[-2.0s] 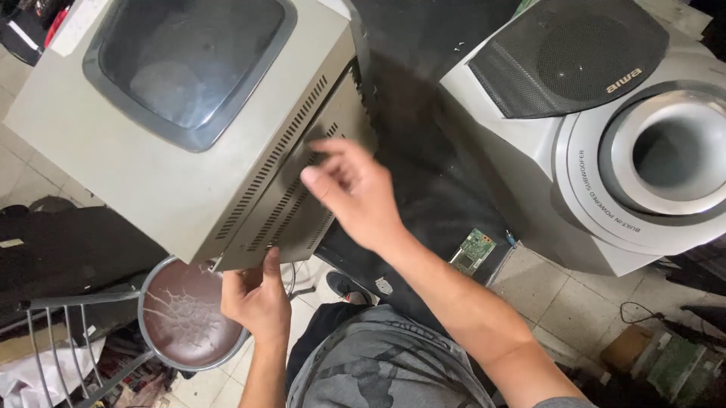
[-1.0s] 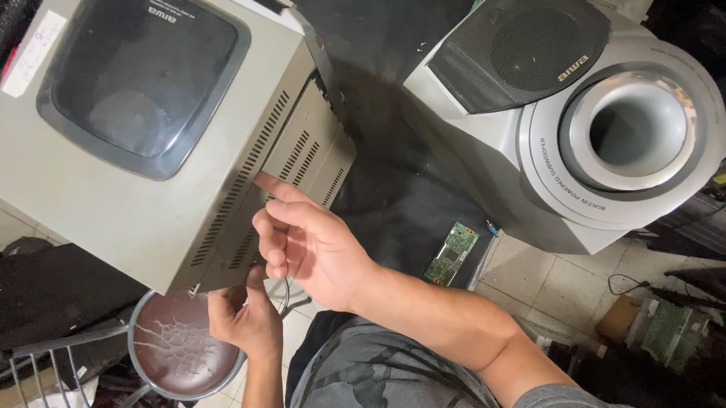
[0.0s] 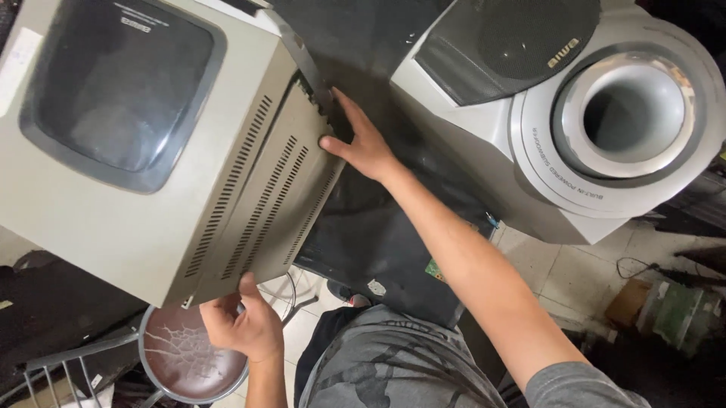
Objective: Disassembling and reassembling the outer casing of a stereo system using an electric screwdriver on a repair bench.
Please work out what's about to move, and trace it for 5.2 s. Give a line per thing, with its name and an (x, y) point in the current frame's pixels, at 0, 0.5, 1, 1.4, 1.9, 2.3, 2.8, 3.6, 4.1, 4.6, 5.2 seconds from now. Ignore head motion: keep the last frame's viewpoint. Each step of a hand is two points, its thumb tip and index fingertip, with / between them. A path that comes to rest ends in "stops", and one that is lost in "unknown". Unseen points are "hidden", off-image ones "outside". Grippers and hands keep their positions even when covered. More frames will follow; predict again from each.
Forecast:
grey vented stereo side panel: (272, 198) (277, 206) (271, 199) (270, 196) (266, 190) (268, 187) (272, 185) (284, 173) (290, 176) (284, 190) (284, 186)
left hand: (245, 279)/(226, 282) (275, 269)/(234, 268) (263, 276)/(240, 276) (265, 261)/(245, 262) (258, 249)/(240, 263) (257, 245)/(248, 286) (257, 249)/(241, 279) (261, 246)/(243, 282) (268, 250)/(243, 288) (266, 250)/(252, 287) (269, 243)/(252, 297)
right hand: (321, 139)/(335, 89) (350, 145)/(360, 130) (329, 174)/(338, 158) (312, 184)/(327, 161) (309, 177)/(328, 144) (309, 169)/(329, 135) (305, 171)/(335, 117) (308, 165)/(331, 115) (316, 136)/(331, 96) (309, 136)/(330, 102) (311, 138)/(327, 103)

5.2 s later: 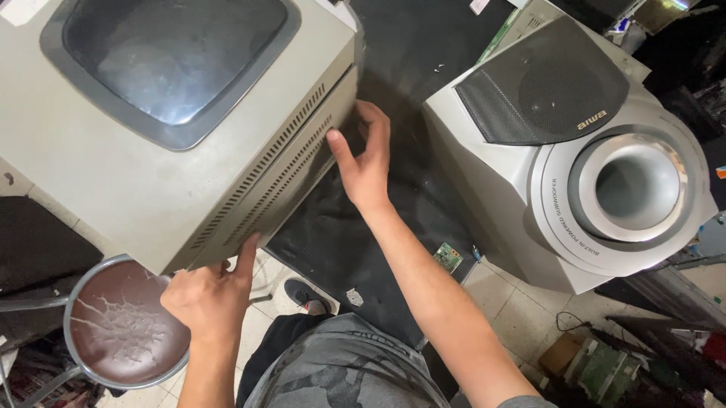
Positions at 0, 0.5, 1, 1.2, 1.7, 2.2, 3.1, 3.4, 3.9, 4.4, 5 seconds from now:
grey vented stereo side panel: (289, 176) (285, 179) (285, 195) (277, 212) (262, 219) (276, 202) (262, 209) (275, 202) (276, 199) (291, 192) (280, 181)
left hand: (255, 230)/(225, 283) (254, 237)/(221, 278) (234, 270)/(223, 270) (222, 296)/(213, 293) (224, 290)/(207, 332) (221, 282)/(215, 279) (223, 287)/(214, 305) (215, 282)/(208, 288) (211, 281)/(208, 301) (226, 273)/(223, 297) (226, 260)/(215, 270)
right hand: (334, 135)/(354, 105) (330, 135)/(350, 104) (339, 141)/(355, 124) (334, 145)/(338, 134) (289, 149)/(306, 140) (251, 235)/(231, 227) (260, 234)/(224, 226) (243, 238)/(208, 230) (235, 241)/(196, 235) (257, 250)/(232, 223) (332, 130)/(367, 79)

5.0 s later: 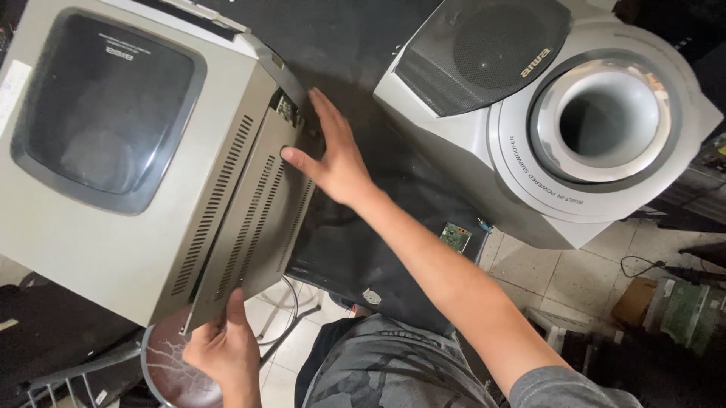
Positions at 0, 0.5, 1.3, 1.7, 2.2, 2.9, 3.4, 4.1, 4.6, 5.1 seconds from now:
grey vented stereo side panel: (259, 210) (261, 209) (223, 371) (72, 284) outside outside (149, 179) (163, 174) (152, 169) (113, 166)
left hand: (235, 292)/(229, 304) (234, 288)/(205, 292) outside (7, 343)/outside outside (11, 250)/(84, 204) (115, 244)/(115, 204) (128, 242)/(136, 199) (124, 229)/(132, 194) (137, 219)/(107, 188)
right hand: (284, 152)/(311, 91) (307, 105)/(292, 79) (334, 282)/(337, 249) (238, 367)/(210, 316) outside outside outside outside outside unknown

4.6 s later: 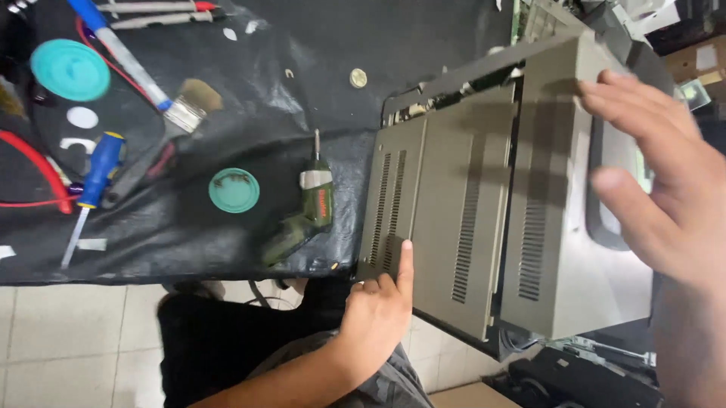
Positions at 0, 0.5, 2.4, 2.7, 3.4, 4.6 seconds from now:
grey vented stereo side panel: (440, 210) (439, 218) (441, 212) (442, 214) (440, 227) (451, 220)
left hand: (383, 291)/(407, 245) (384, 275)/(420, 246) (408, 258)/(418, 234) (401, 268)/(426, 237) (397, 270)/(449, 245) (415, 288)/(445, 256)

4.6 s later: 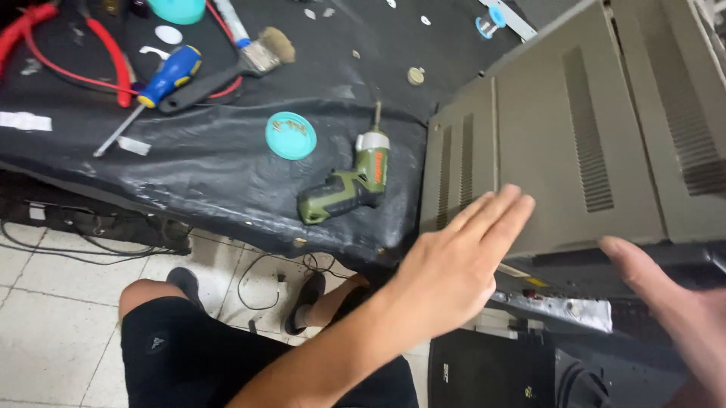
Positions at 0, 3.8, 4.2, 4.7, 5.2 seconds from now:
grey vented stereo side panel: (531, 153) (543, 169) (521, 201) (524, 161) (524, 210)
left hand: (478, 264)/(525, 199) (482, 229)/(457, 185) (496, 228)/(440, 190) (549, 200)/(469, 134) (483, 198)/(424, 202)
right hand: (604, 233)/(623, 194) (699, 89)/(714, 4) (586, 51)/outside (595, 32)/outside (621, 52)/outside

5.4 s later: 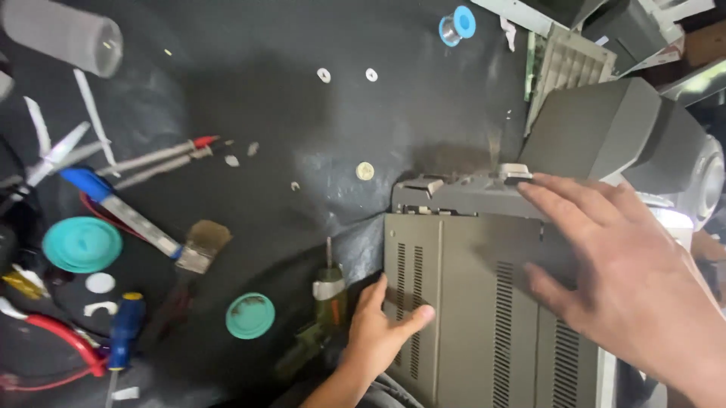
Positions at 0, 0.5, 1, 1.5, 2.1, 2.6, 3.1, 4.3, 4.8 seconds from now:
grey vented stereo side panel: (463, 308) (465, 322) (467, 333) (477, 327) (466, 307) (469, 304) (463, 305) (441, 301) (442, 310)
left hand: (427, 310)/(382, 277) (437, 324)/(387, 277) (428, 315)/(380, 281) (435, 312)/(388, 277) (438, 285)/(394, 240) (444, 260)/(401, 224) (452, 233)/(402, 223) (392, 237)/(427, 163) (393, 222)/(417, 169)
right hand: (530, 275)/(527, 189) (510, 262)/(553, 193) (513, 268)/(553, 204) (529, 265)/(566, 200) (517, 247)/(553, 187) (518, 246)/(554, 185) unknown

